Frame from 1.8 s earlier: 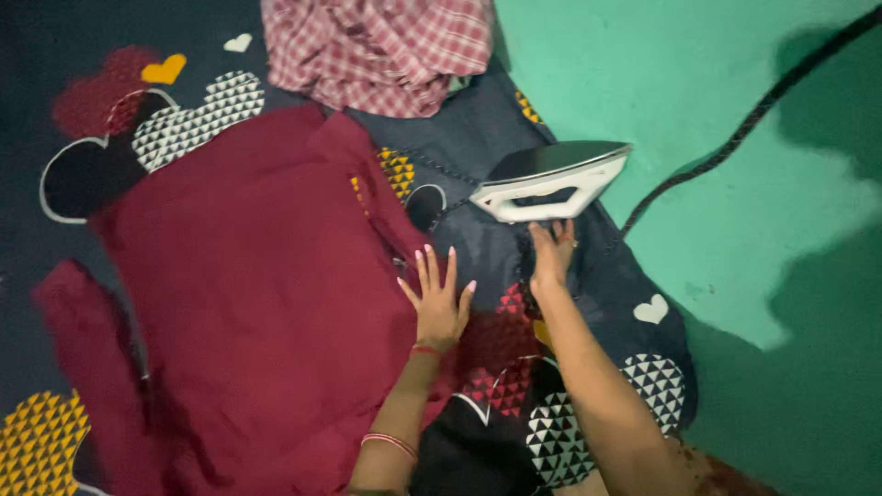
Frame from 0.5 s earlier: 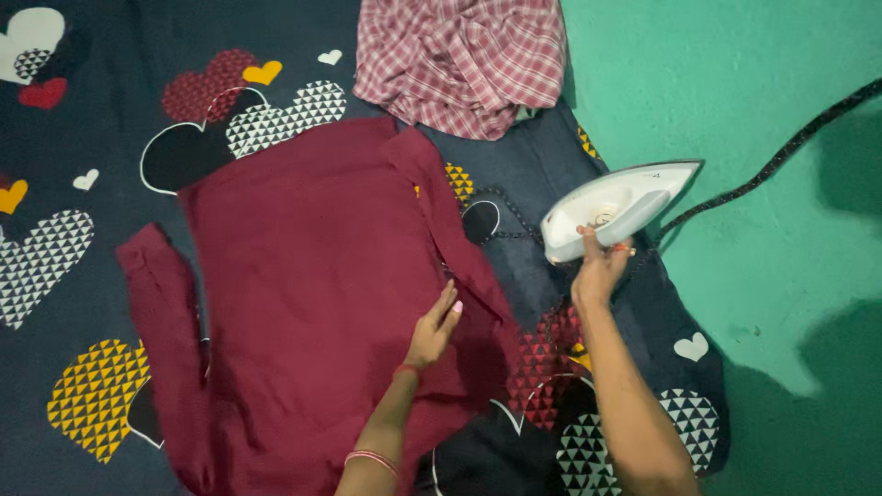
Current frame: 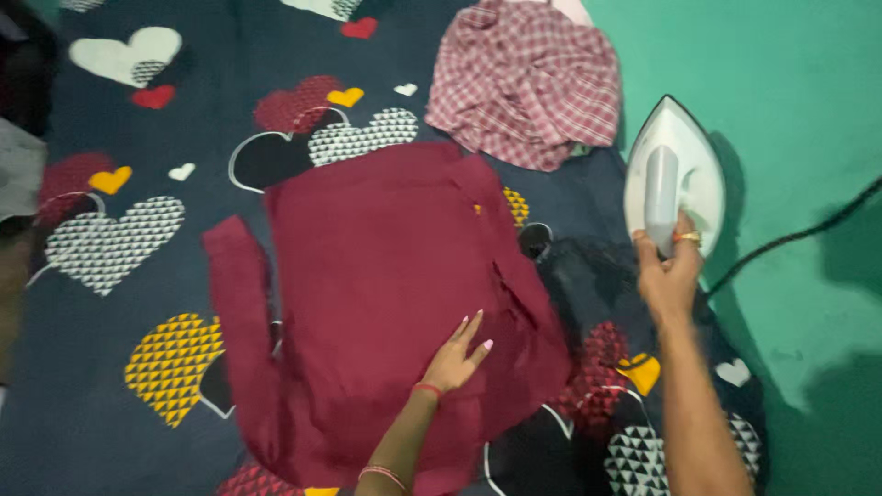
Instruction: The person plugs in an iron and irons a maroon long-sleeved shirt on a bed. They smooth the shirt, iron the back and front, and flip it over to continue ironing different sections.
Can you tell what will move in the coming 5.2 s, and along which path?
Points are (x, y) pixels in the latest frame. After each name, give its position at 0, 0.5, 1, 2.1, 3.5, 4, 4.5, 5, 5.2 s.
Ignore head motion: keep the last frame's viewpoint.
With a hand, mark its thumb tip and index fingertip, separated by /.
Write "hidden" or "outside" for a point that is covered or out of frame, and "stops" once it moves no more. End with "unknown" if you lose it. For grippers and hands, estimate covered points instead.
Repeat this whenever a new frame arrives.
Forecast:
white electric iron: (673, 179) (663, 64) (421, 212) (410, 179) (394, 160) (361, 170) (326, 181) (303, 196) (290, 185)
left hand: (490, 345)/(478, 309) (402, 336)/(391, 304) (364, 269)/(354, 247) (341, 217)/(320, 198) (342, 219)/(321, 199) (290, 197)/(274, 179) (263, 197)/(260, 180) stops
right hand: (642, 236)/(675, 211) (616, 151)/(640, 120) (417, 203)/(430, 193) (403, 162)/(422, 156) (382, 138)/(404, 128) (348, 152)/(371, 144) (311, 167)/(332, 159) (293, 183)/(314, 167) (277, 168)/(298, 155)

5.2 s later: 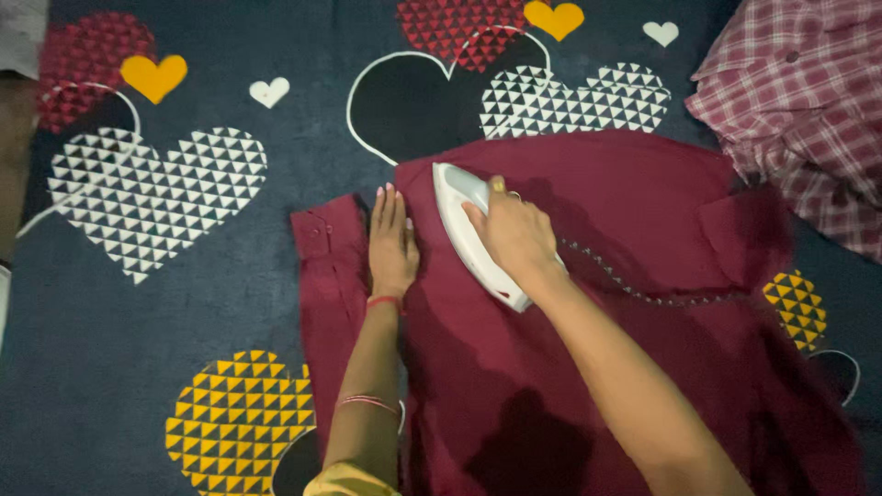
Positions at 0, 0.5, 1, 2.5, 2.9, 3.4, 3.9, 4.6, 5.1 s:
white electric iron: (484, 236) (473, 256) (463, 274) (559, 324) (614, 307) (642, 300) (673, 310) (695, 341) (668, 376)
left hand: (405, 222)/(399, 192) (399, 224)/(399, 189) (407, 227)/(401, 187) (503, 270)/(476, 234) (504, 282)/(480, 244) (498, 281)/(475, 245) (494, 284)/(470, 248) (493, 288)/(469, 255) (548, 397)/(531, 357)
right hand: (468, 205)/(498, 179) (461, 230)/(491, 207) (454, 249)/(484, 228) (552, 297)/(585, 288) (620, 277)/(656, 277) (649, 268)/(690, 265) (682, 280)/(725, 279) (710, 310)/(752, 314) (667, 350)/(704, 345)

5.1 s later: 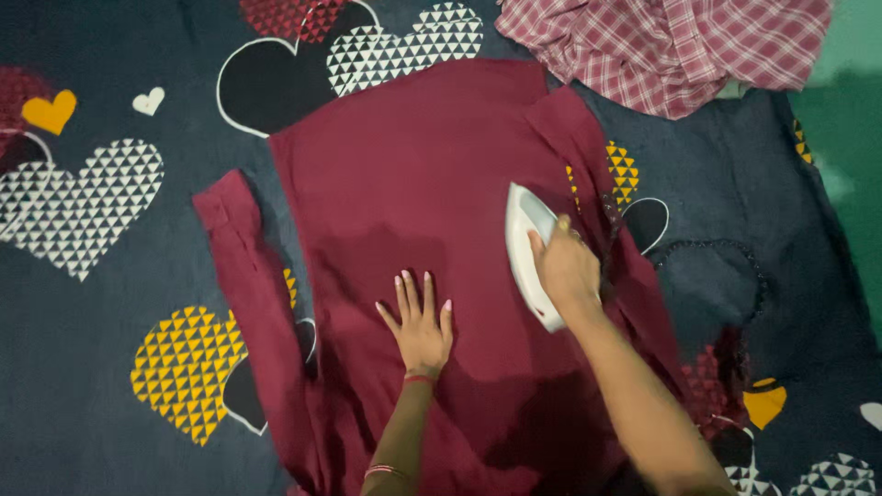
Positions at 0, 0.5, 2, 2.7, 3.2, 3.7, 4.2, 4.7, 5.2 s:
white electric iron: (540, 256) (529, 314) (589, 285) (526, 315) (473, 332) (424, 335) (383, 357) (368, 375) (361, 375)
left hand: (447, 304)/(425, 274) (455, 318)/(432, 288) (454, 325)/(430, 296) (445, 333)/(426, 303) (406, 368)/(383, 340) (338, 392)/(326, 364) (327, 391)/(314, 363) stops
right hand: (532, 232)/(566, 221) (520, 299)/(548, 282) (592, 262)/(625, 261) (514, 297)/(542, 272) (451, 316)/(473, 285) (402, 321)/(428, 294) (364, 341)/(391, 320) (350, 362)/(378, 335) (343, 360)/(371, 334)

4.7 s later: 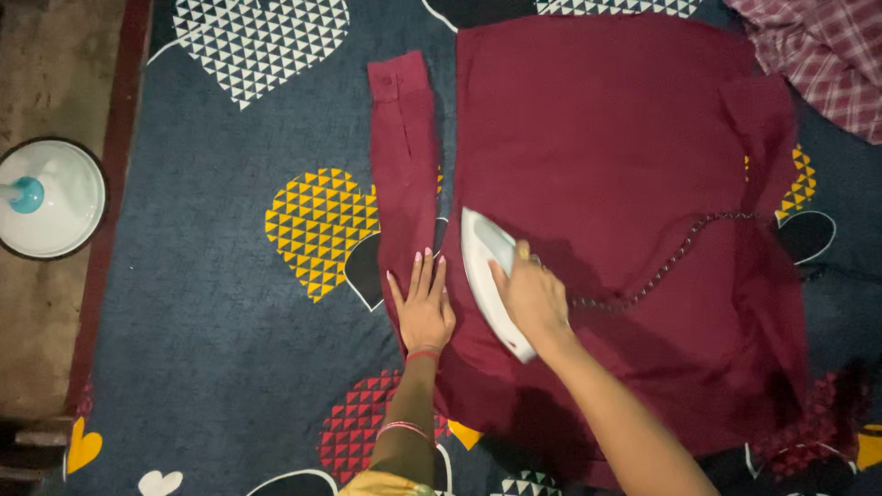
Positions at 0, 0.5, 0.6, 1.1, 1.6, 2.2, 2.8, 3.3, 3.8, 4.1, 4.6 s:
white electric iron: (504, 282) (496, 281) (509, 307) (528, 314) (530, 327) (543, 364) (561, 382) (587, 371) (647, 347) (668, 357) (715, 361)
left hand: (443, 289)/(441, 256) (442, 291)/(440, 260) (441, 294)/(441, 261) (447, 292)/(446, 262) (445, 294)/(446, 264) (447, 296)/(443, 262) (441, 296)/(438, 261) (435, 299)/(432, 264) (548, 296)/(537, 259) (557, 289)/(542, 254) (559, 290)/(545, 254)
right hand: (495, 264)/(524, 249) (488, 260)/(516, 247) (498, 290)/(527, 275) (521, 300)/(549, 286) (520, 312)/(543, 294) (536, 369)/(546, 334) (559, 396)/(566, 362) (584, 372)/(603, 344) (652, 328)/(685, 330) (678, 341)/(717, 350) (735, 338)/(772, 359)

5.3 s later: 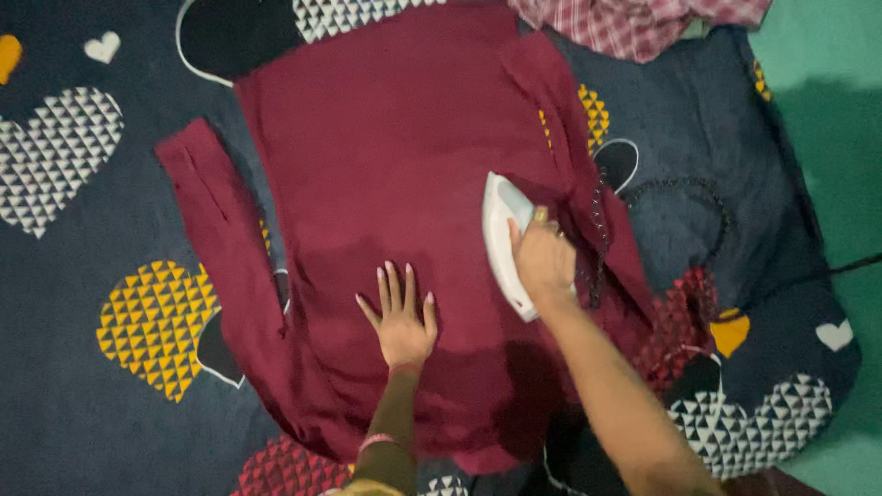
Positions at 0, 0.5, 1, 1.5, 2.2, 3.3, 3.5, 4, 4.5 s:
white electric iron: (518, 245) (513, 206) (503, 152) (494, 99) (477, 82) (495, 76) (460, 64) (418, 31) (405, 26)
left hand: (428, 296)/(405, 268) (444, 216)/(419, 188) (445, 182)/(424, 155) (439, 181)/(420, 165) (412, 129)/(387, 101) (413, 130)/(386, 103) (394, 121)/(373, 96) (283, 52)/(261, 18) (267, 48)/(254, 17)
right hand: (512, 220)/(541, 217) (505, 184)/(534, 175) (489, 124)/(520, 111) (479, 68)/(512, 51) (462, 50)/(490, 35) (483, 44)/(517, 29) (442, 32)/(474, 15) (398, 6)/outside (391, 4)/outside

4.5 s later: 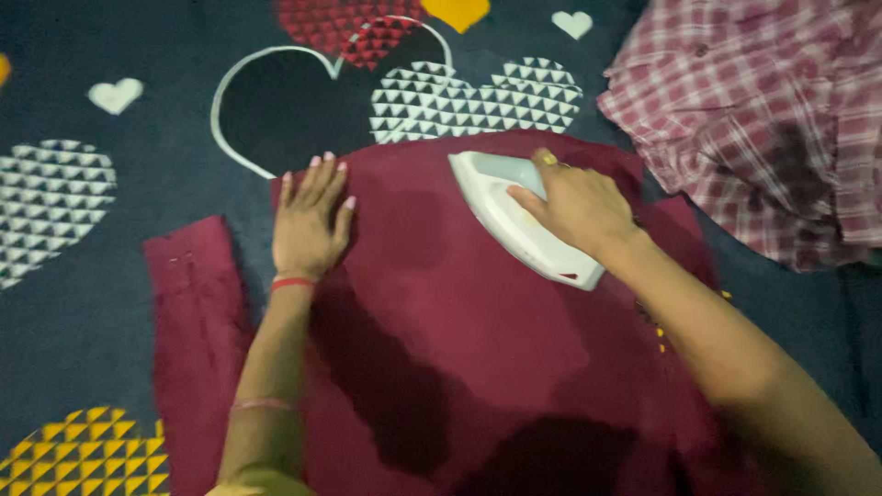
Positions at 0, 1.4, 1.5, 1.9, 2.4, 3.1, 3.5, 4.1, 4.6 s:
white electric iron: (526, 216) (427, 185) (425, 193) (412, 208) (391, 226) (371, 260) (366, 282) (390, 359) (444, 377)
maroon long-sleeved shirt: (482, 365) (504, 361) (503, 361) (509, 363) (505, 365) (510, 358) (515, 357) (510, 353) (495, 360)
left hand: (353, 202)/(345, 166) (292, 171)/(289, 168) (291, 171)/(291, 168) (294, 173)/(294, 169) (293, 178)/(295, 172) (293, 181)/(294, 175) (299, 182)/(298, 176) (297, 184)/(297, 175) (389, 353)/(358, 319)
right hand: (518, 196)/(544, 166) (403, 159)/(428, 121) (399, 167)/(423, 130) (388, 183)/(414, 150) (367, 203)/(394, 170) (342, 236)/(374, 198) (344, 267)/(376, 233) (369, 368)/(400, 338) (422, 358)/(453, 337)

